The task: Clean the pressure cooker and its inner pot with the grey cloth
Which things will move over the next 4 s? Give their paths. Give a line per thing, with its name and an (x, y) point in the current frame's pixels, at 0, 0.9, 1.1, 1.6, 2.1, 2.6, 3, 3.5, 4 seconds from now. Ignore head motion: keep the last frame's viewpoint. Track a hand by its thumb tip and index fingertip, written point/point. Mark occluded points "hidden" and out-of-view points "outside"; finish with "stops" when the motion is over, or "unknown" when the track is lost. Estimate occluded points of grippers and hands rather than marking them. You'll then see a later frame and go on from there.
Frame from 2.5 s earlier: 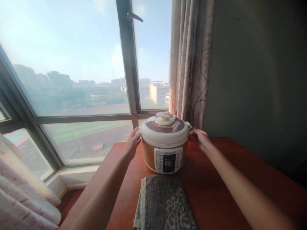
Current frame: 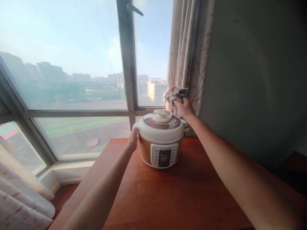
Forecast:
grey patterned cloth: (176, 96) (164, 113) (162, 115) (163, 120) (157, 116) (156, 122) (161, 124) (148, 120) (159, 115)

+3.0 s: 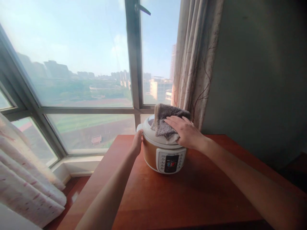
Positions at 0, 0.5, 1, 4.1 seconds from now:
grey patterned cloth: (168, 121) (154, 117) (165, 112) (184, 116)
right hand: (173, 136)/(164, 120) (150, 117)/(153, 114) (158, 111)/(160, 109) (177, 112)/(175, 112)

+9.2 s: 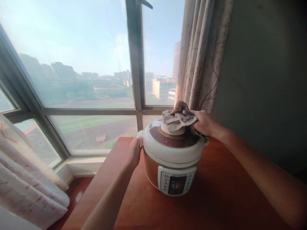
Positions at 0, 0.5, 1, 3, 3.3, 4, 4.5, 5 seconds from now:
grey patterned cloth: (180, 119) (189, 125) (187, 117) (147, 137) (128, 131) (180, 166) (152, 127) (156, 128)
right hand: (188, 121)/(186, 120) (191, 130)/(187, 124) (185, 120)/(188, 126) (139, 183)/(129, 167) (183, 124)/(176, 119) (176, 118)/(170, 116) stops

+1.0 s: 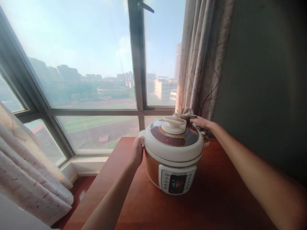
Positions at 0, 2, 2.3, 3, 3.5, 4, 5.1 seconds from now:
grey patterned cloth: (188, 117) (148, 136) (130, 130) (180, 164) (153, 126) (157, 127) (178, 153)
right hand: (186, 120)/(189, 126) (140, 178)/(130, 163) (183, 123)/(176, 119) (176, 118)/(171, 116) (177, 118)/(173, 116) stops

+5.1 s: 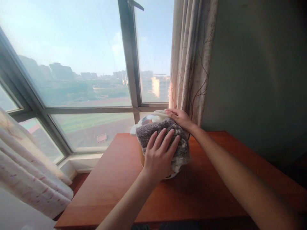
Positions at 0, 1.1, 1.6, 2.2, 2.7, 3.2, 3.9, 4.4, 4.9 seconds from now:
grey patterned cloth: (164, 142) (139, 124) (143, 135) (161, 140) (139, 133) (137, 127) (151, 140) (158, 140) (166, 146)
left hand: (175, 158)/(180, 138) (141, 120)/(143, 118) (152, 148)/(151, 132) (179, 159)/(183, 137) (141, 133)/(141, 122) (138, 123)/(140, 122) (169, 159)/(168, 138) (177, 163)/(182, 142) (175, 161)/(186, 145)

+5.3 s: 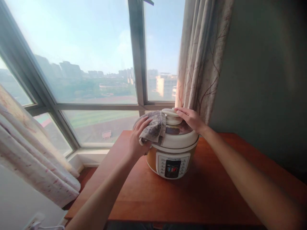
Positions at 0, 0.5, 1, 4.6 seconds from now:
grey patterned cloth: (153, 128) (158, 109) (163, 107) (150, 122)
left hand: (151, 138)/(153, 121) (162, 112)/(159, 112) (166, 112)/(163, 111) (154, 136)/(156, 123)
right hand: (177, 112)/(173, 111) (177, 116)/(174, 110) (181, 126)/(174, 110) (190, 111)/(189, 108)

